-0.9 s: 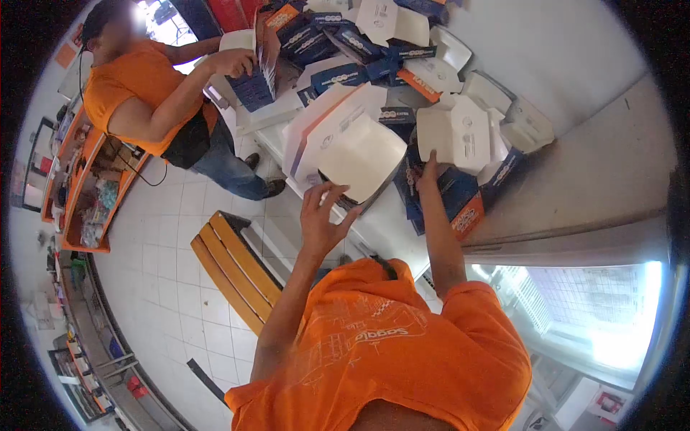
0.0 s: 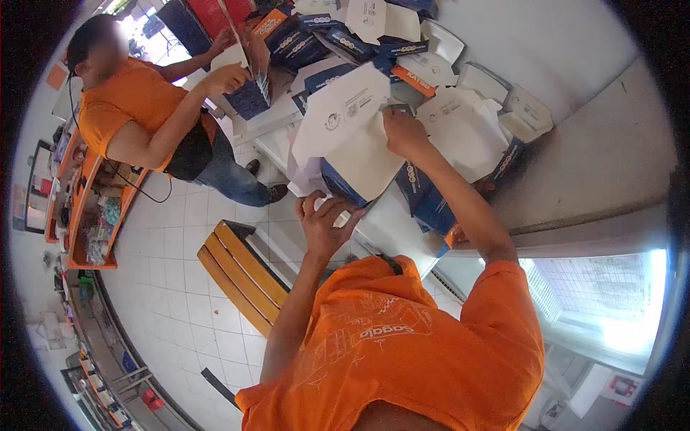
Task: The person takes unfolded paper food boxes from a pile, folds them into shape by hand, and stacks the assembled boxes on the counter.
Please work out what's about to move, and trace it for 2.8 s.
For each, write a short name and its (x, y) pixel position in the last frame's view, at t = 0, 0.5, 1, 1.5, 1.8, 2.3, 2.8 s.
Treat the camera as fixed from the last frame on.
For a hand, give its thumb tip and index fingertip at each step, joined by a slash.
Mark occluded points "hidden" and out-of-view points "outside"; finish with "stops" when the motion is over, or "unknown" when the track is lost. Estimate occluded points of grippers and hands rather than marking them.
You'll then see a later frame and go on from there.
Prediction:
navy paper food box with logo: (400, 109) (400, 109) (400, 109) (400, 109) (400, 109) (398, 116) (404, 89)
left hand: (358, 211)/(349, 210) (350, 207)/(331, 187) (346, 204)/(318, 173) (362, 210)/(342, 192) (364, 209)/(367, 201) (364, 208)/(369, 199) (361, 213)/(361, 204)
right hand: (394, 134)/(390, 115) (355, 205)/(354, 185) (330, 186)/(332, 174) (372, 120)/(378, 106) (405, 91)/(412, 90) (408, 104)/(409, 111) (422, 104)/(416, 104)

